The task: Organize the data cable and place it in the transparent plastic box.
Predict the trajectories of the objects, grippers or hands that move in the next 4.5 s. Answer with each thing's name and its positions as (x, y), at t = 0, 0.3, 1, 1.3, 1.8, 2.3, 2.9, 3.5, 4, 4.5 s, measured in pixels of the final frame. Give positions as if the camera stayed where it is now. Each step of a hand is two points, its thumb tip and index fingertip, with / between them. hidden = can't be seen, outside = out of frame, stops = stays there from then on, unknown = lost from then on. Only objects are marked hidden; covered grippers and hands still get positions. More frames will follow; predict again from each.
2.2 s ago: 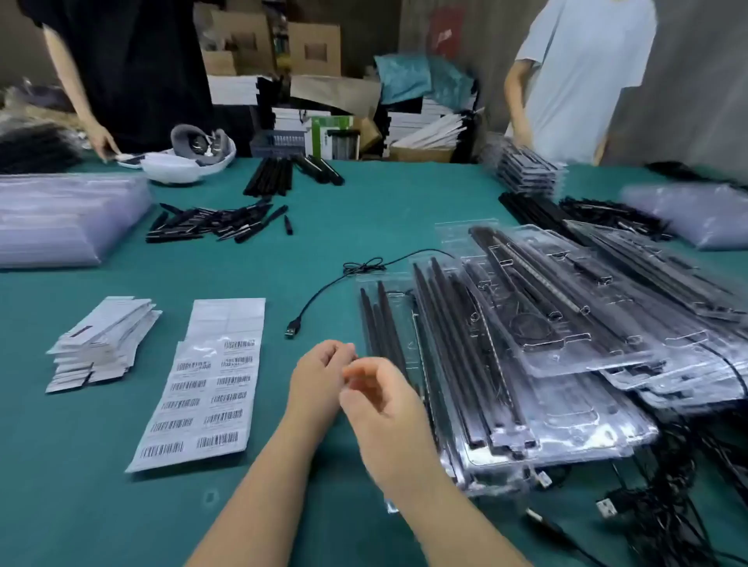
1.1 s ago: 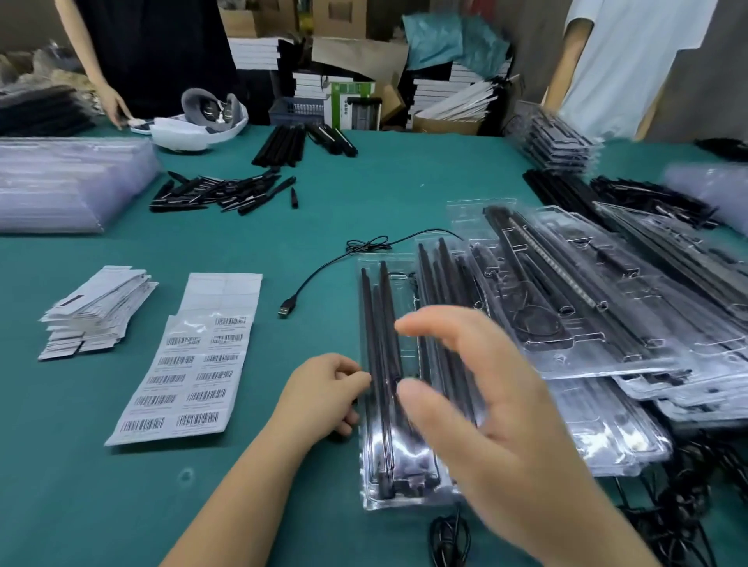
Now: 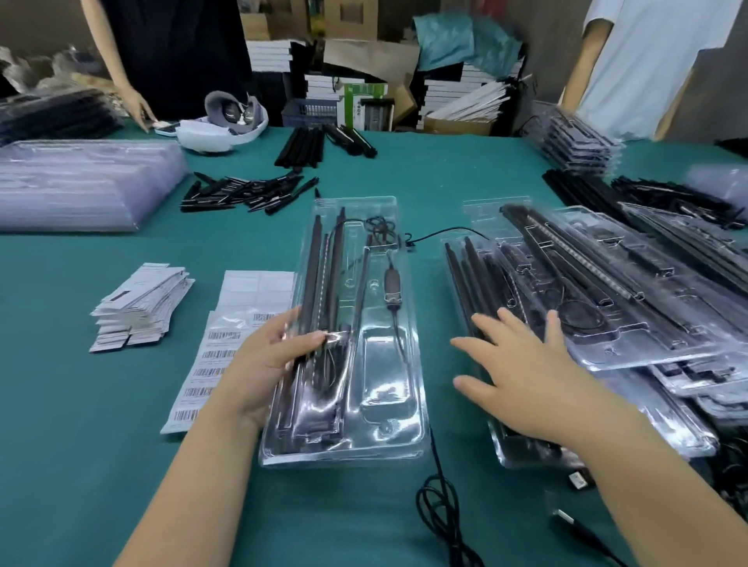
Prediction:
clear plastic clamshell box with black light bars: (348, 331) (348, 329) (355, 346) (354, 346) (327, 311) (360, 338) (369, 338) stops
bundled black USB cable: (442, 505) (436, 506) (439, 516) (439, 516) (394, 484) (374, 531) (374, 531) (327, 355) (265, 324) (238, 336)
left hand: (328, 337)/(307, 300) (331, 341)/(309, 305) (401, 410)/(387, 340) (401, 408)/(391, 339) (334, 308)/(324, 280) (336, 347)/(322, 364) (321, 386)/(313, 362) (286, 337)/(283, 330) (267, 296)/(282, 304) (212, 290)/(237, 318)
right hand: (451, 365)/(448, 323) (393, 349)/(424, 295) (401, 377)/(418, 349) (401, 377)/(408, 350) (368, 364)/(340, 322) (327, 425)/(328, 362) (354, 475)/(352, 469) (329, 369)/(327, 372) (332, 401)/(314, 396) (338, 401)/(323, 406)

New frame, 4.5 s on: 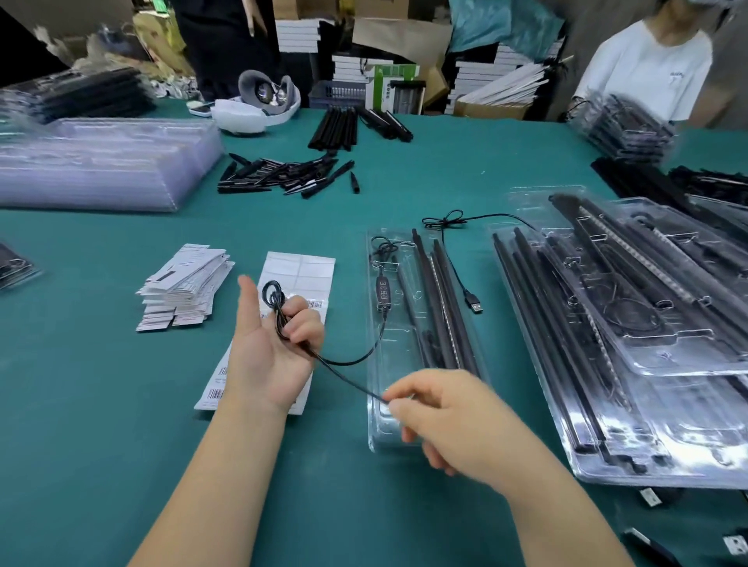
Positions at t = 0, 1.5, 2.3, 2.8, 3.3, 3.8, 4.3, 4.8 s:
bundled black USB cable: (290, 324) (323, 328) (369, 328) (377, 336) (396, 367) (402, 383) (402, 389) (380, 370)
left hand: (261, 275)/(286, 304) (329, 303)/(345, 327) (400, 330)/(346, 316) (369, 342)/(351, 286) (423, 371)/(402, 308) (428, 389)/(423, 331) (424, 346)/(414, 321) (384, 292)/(382, 274)
right hand: (392, 397)/(377, 402) (382, 432)/(396, 349) (403, 418)/(421, 346) (395, 418)/(408, 341) (394, 419)/(406, 343) (391, 428)/(399, 345) (390, 425)/(399, 345) (404, 410)/(421, 342)

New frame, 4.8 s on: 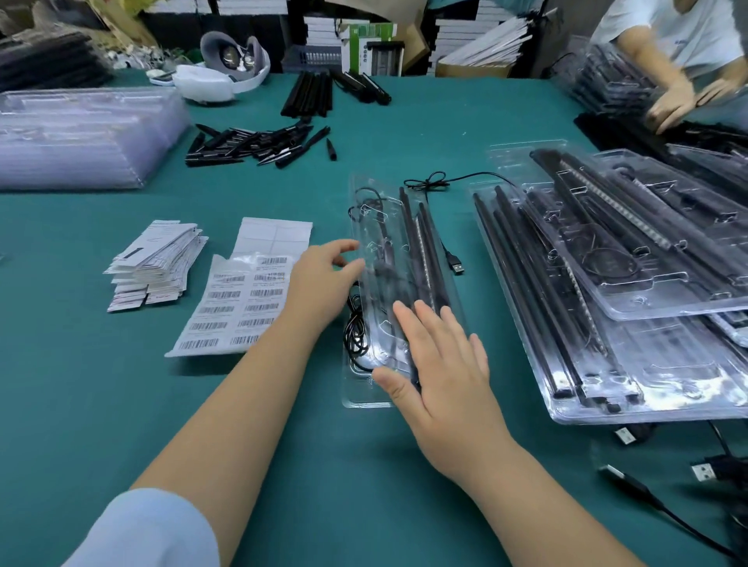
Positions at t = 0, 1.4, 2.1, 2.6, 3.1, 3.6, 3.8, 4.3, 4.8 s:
clear plastic clamshell box with black light bars: (403, 289) (409, 294) (408, 295) (419, 296) stops
bundled black USB cable: (356, 331) (377, 331) (369, 335) (387, 321) (385, 328) (392, 324) (392, 321) (388, 336) (389, 339)
left hand: (363, 258)/(360, 240) (359, 259)/(361, 246) (363, 265)/(360, 266) (382, 281)/(361, 252) (384, 286)/(367, 256) (386, 287)/(366, 253) (386, 284)/(365, 255) (395, 354)/(414, 337) (394, 352)/(413, 310)
right hand: (382, 368)/(398, 301) (373, 376)/(385, 301) (372, 372)/(389, 300) (373, 471)/(399, 388) (376, 431)/(419, 348) (369, 410)/(392, 337) (365, 425)/(386, 358) (377, 403)/(392, 312) (369, 384)/(430, 309)

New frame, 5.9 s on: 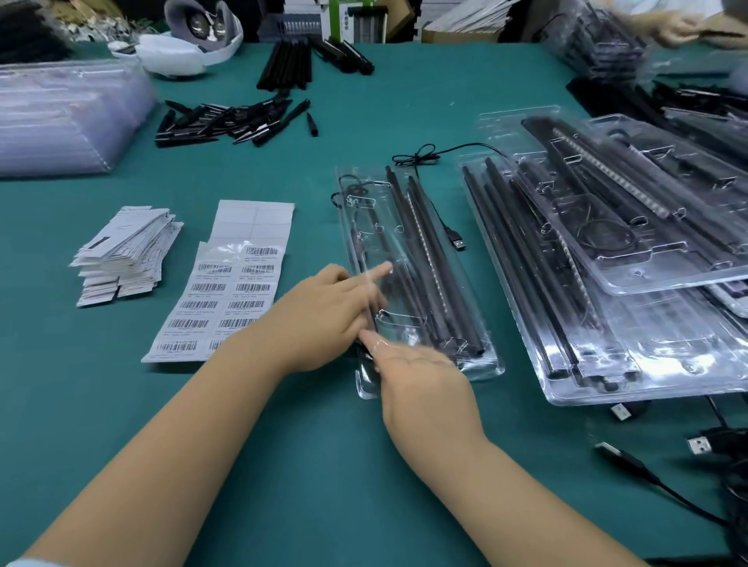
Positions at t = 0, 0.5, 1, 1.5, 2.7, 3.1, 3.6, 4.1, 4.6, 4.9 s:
clear plastic clamshell box with black light bars: (411, 276) (412, 277) (409, 277) (408, 279) (406, 280) (397, 278) stops
bundled black USB cable: (379, 324) (379, 326) (383, 319) (386, 325) (384, 322) (387, 325) (381, 318) (381, 312) stops
left hand: (363, 307)/(391, 290) (382, 307)/(391, 293) (387, 312)/(393, 285) (376, 322)/(403, 290) (359, 351)/(376, 275) (370, 335)/(390, 288) (377, 332)/(387, 303) (374, 324)/(394, 287) (376, 324)/(409, 282) (371, 327)/(410, 284)
right hand: (392, 385)/(368, 343) (397, 382)/(374, 357) (338, 406)/(379, 331) (328, 446)/(386, 347) (408, 421)/(401, 357) (425, 428)/(421, 376) (345, 457)/(384, 348) (330, 445)/(362, 325) (325, 459)/(341, 329) (324, 454)/(343, 327)

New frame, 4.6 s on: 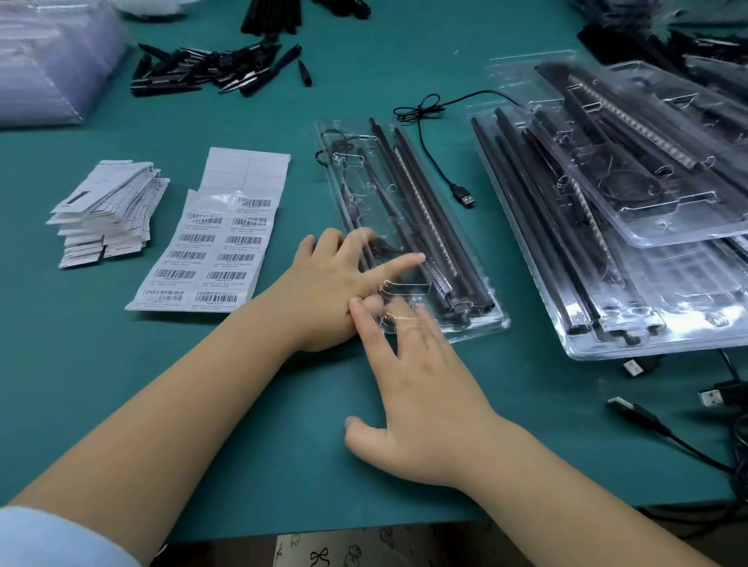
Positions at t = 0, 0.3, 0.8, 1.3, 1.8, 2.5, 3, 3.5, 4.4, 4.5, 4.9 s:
bundled black USB cable: (395, 269) (394, 268) (393, 279) (395, 278) (392, 277) (395, 280) (390, 275) (387, 273) (378, 279) stops
left hand: (384, 284)/(418, 239) (380, 286)/(419, 242) (383, 293)/(383, 266) (378, 290)/(388, 266) (380, 292)/(383, 244) (383, 296)/(397, 251) (378, 290)/(399, 261) (380, 281)/(397, 264) (348, 287)/(355, 242) (345, 274)/(354, 245) (390, 295)/(386, 239)
right hand: (337, 419)/(350, 287) (335, 414)/(353, 285) (337, 414)/(345, 293) (338, 410)/(356, 301) (339, 409)/(356, 299) (343, 409)/(396, 304) (317, 374)/(383, 277) (329, 404)/(378, 302) (401, 395)/(405, 329) stops

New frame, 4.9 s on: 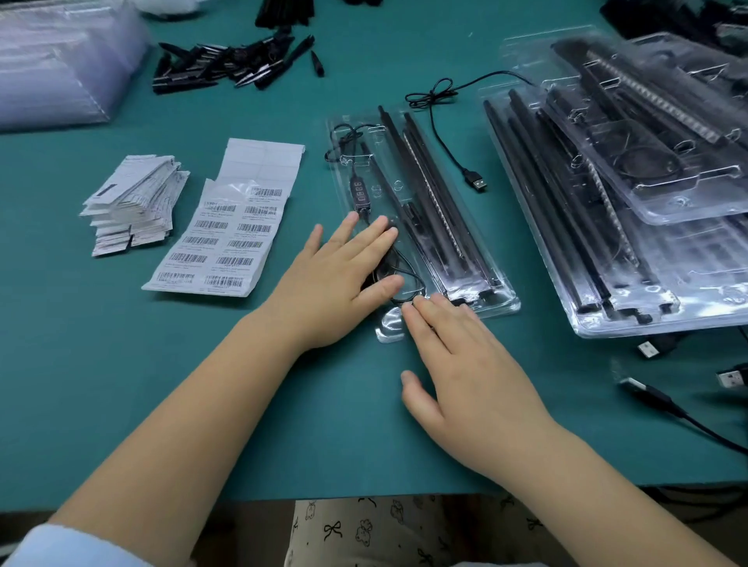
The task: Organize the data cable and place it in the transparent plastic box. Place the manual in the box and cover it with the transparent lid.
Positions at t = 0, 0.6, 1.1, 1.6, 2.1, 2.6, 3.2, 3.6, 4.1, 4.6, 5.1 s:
small white folded manual: hidden hidden hidden hidden hidden (128, 185) (299, 263) (345, 282) (356, 258) (347, 255) (308, 277)
left hand: (398, 277)/(396, 224) (401, 304)/(398, 223) (399, 302)/(397, 221) (401, 286)/(397, 219) (272, 189)/(273, 161) (133, 186)/(114, 218) (266, 253)/(260, 283) (322, 295)/(333, 313) (335, 270)/(348, 291) (334, 274)/(346, 291) (272, 270)/(265, 298)
right hand: (410, 376)/(414, 313) (419, 369)/(419, 312) (429, 331)/(422, 325) (430, 347)/(421, 305) (386, 313)/(418, 280) (394, 292)/(424, 274) (402, 287)/(427, 273) (402, 301)/(426, 270) (400, 303)/(425, 272) (399, 305)/(424, 275) (401, 287)/(420, 240)

